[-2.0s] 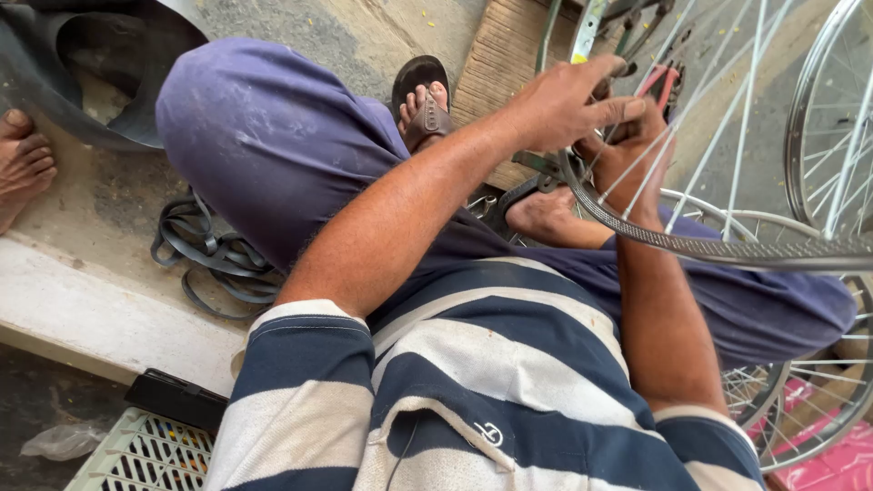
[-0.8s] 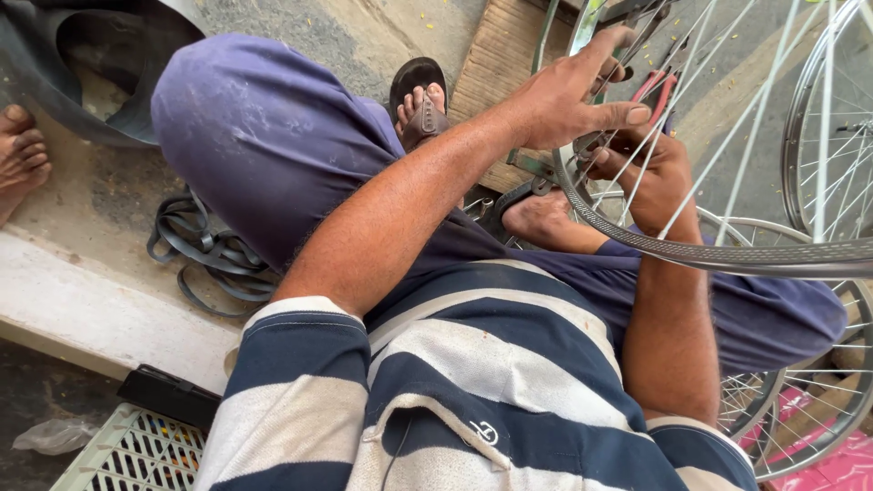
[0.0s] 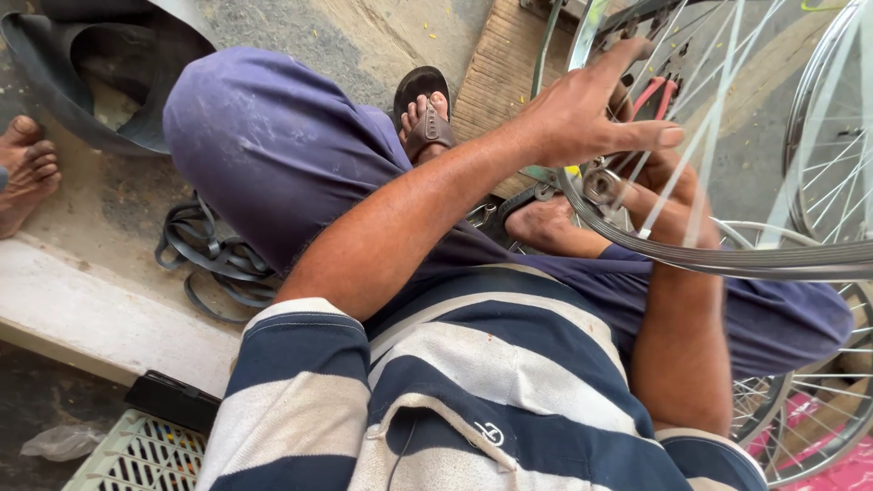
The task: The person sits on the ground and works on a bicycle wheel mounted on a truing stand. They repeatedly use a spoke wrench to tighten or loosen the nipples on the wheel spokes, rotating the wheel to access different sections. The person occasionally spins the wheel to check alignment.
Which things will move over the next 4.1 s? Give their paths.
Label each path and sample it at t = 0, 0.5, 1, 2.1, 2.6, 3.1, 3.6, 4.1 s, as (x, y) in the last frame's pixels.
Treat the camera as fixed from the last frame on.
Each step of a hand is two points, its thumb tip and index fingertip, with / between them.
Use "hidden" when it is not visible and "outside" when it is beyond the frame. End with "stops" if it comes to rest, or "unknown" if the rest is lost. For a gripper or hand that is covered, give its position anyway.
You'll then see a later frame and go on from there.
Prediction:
silver spoked bicycle wheel: (720, 125) (711, 137) (732, 129) outside outside outside (805, 132) (729, 180)
small round metal spoke wrench: (600, 187) (596, 168) (591, 164) hidden (600, 161) (632, 147) (662, 134) (676, 147)
left hand: (660, 142)/(634, 47) (647, 106)/(633, 50) (640, 133)/(628, 58) (633, 131)/(608, 62) (687, 131)/(642, 63) (680, 138)/(647, 61) (626, 264)/(660, 231) (574, 240)/(595, 212)
right hand: (619, 189)/(618, 140) (607, 172)/(602, 147) (592, 161)/(595, 138) (575, 143)/(588, 117) (627, 168)/(605, 139) (607, 156)/(602, 125) (710, 150)/(699, 119) (676, 153)/(685, 142)

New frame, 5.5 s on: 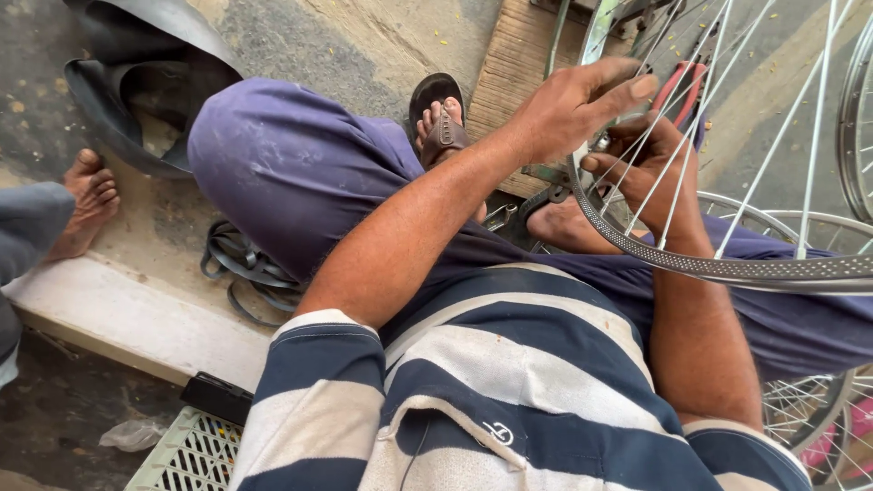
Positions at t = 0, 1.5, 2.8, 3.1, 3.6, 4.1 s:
silver spoked bicycle wheel: (723, 134) (752, 113) (748, 113) (749, 112) outside (769, 60)
small round metal spoke wrench: (595, 150) (607, 145) (632, 129) (613, 160) (601, 163) (596, 161)
left hand: (643, 96)/(638, 69) (646, 124)/(634, 58) (637, 119)/(628, 48) (628, 99)/(623, 27) (615, 103)/(612, 33) (616, 100)/(613, 29)
right hand: (587, 154)/(605, 130) (623, 128)/(618, 115) (635, 141)/(647, 124) (614, 162)/(616, 138) (607, 166)/(599, 142) (598, 172)/(622, 157)

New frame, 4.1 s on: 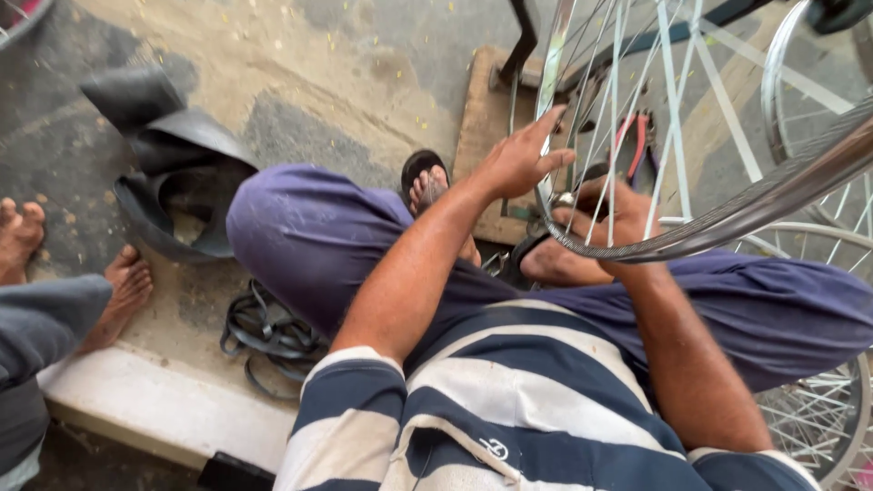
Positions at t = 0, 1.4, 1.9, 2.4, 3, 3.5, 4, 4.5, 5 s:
silver spoked bicycle wheel: (696, 109) (677, 155) (685, 168) (646, 187) (664, 186) (654, 198) stops
small round metal spoke wrench: (562, 205) hidden (599, 155) (609, 153) (607, 159) (602, 159) (602, 152) (598, 150) (609, 151)
left hand: (572, 155)/(559, 102) (601, 185)/(574, 147) (643, 278)/(631, 241) (538, 256)/(546, 232) (618, 143)/(611, 119) (566, 215)/(580, 199) (515, 204)/(516, 189) (505, 193)/(508, 191) (509, 204)/(520, 188)
right hand: (565, 214)/(584, 199) (564, 182)/(570, 172) (601, 159)/(605, 150) (610, 161)/(616, 159) (608, 163)/(614, 157) (615, 158)/(616, 158) (605, 160)/(613, 151) (614, 158)/(610, 160) (615, 152)/(618, 143)

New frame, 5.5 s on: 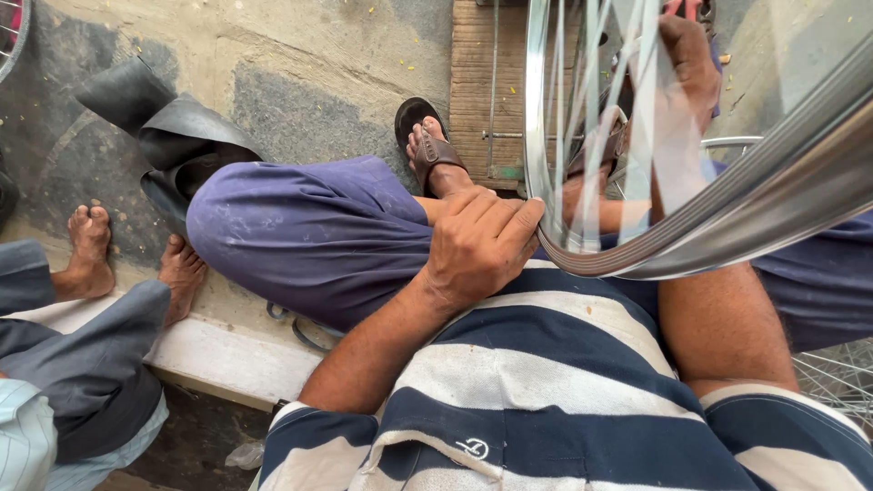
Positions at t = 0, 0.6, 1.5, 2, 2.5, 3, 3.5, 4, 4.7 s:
silver spoked bicycle wheel: (682, 120) (682, 118) (713, 40) (736, 29) (730, 29) (751, 17) (752, 19) (752, 16) (743, 21)
small round metal spoke wrench: (628, 57) (627, 66) (589, 140) (588, 149) (585, 170) (573, 136) (595, 125) (570, 127) (568, 132)
left hand: (539, 227)/(539, 201) (538, 224)/(536, 198) (581, 95)/(583, 64) (589, 100)/(595, 69) (588, 167)/(583, 130) (580, 79)/(566, 71) (590, 72)/(572, 17) (589, 76)/(575, 22) (590, 85)/(578, 30)
right hand: (641, 53)/(645, 33) (641, 53)/(637, 36) (583, 129)/(579, 96) (591, 144)/(598, 117) (576, 194)/(591, 177) (590, 146)/(591, 121) (612, 118)/(611, 90) (587, 125)/(572, 98) (579, 124)/(570, 102)

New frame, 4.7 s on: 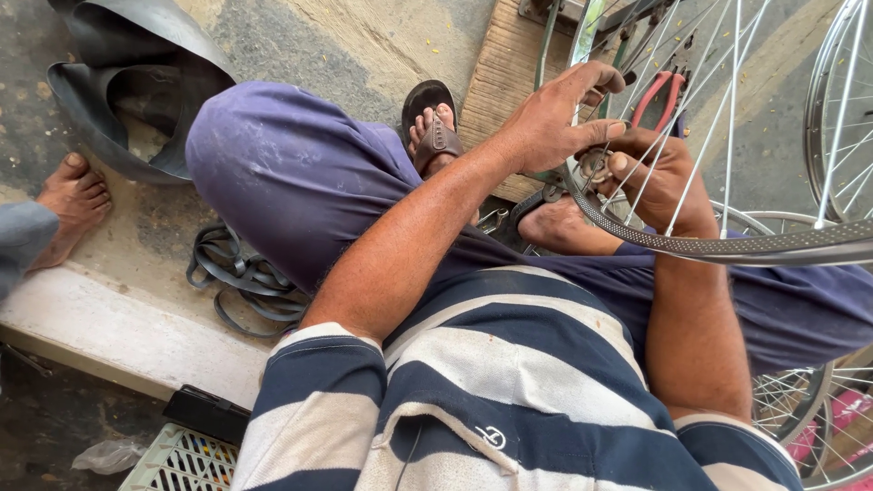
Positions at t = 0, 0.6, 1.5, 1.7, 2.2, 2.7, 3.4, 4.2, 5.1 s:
silver spoked bicycle wheel: (723, 123) (717, 130) (713, 137) (715, 142) (710, 162) (670, 152) outside outside outside
small round metal spoke wrench: (595, 166) (592, 174) (582, 168) (587, 184) (583, 166) (574, 167) hidden hidden hidden
left hand: (623, 133)/(619, 86) (624, 134)/(620, 86) (629, 133)/(618, 98) (623, 132)/(611, 98) (611, 135)/(617, 110) (598, 149)/(599, 122) (589, 164)/(587, 133) (613, 116)/(596, 70) (634, 140)/(608, 93)
right hand: (610, 161)/(600, 142) (615, 167)/(590, 149) (575, 187)/(588, 157) (585, 188)/(582, 161) (589, 166)/(586, 148) (578, 166)/(576, 138) (584, 183)/(594, 150) (581, 156)/(585, 129) (576, 171)/(569, 150)

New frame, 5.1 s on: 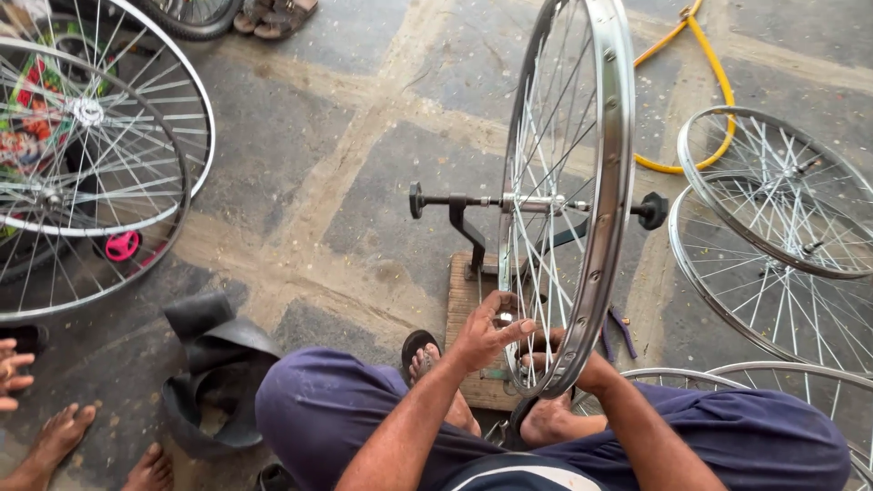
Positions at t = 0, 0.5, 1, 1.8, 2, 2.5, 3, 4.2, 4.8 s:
silver spoked bicycle wheel: (566, 202) (582, 285) (573, 298) (567, 303) (573, 300) (575, 300) (589, 305) (583, 318) (602, 319)
small round metal spoke wrench: hidden (527, 349) (525, 353) (517, 355) (516, 359) (522, 362) hidden (534, 323) (530, 345)
right hand: (527, 361)/(523, 348) (532, 356)/(522, 342) (536, 351)/(523, 342) (513, 358)/(515, 339) (509, 352)/(518, 339) (517, 359)/(520, 348) (510, 365)/(511, 343) (532, 327)/(533, 320) (532, 346)/(526, 338)

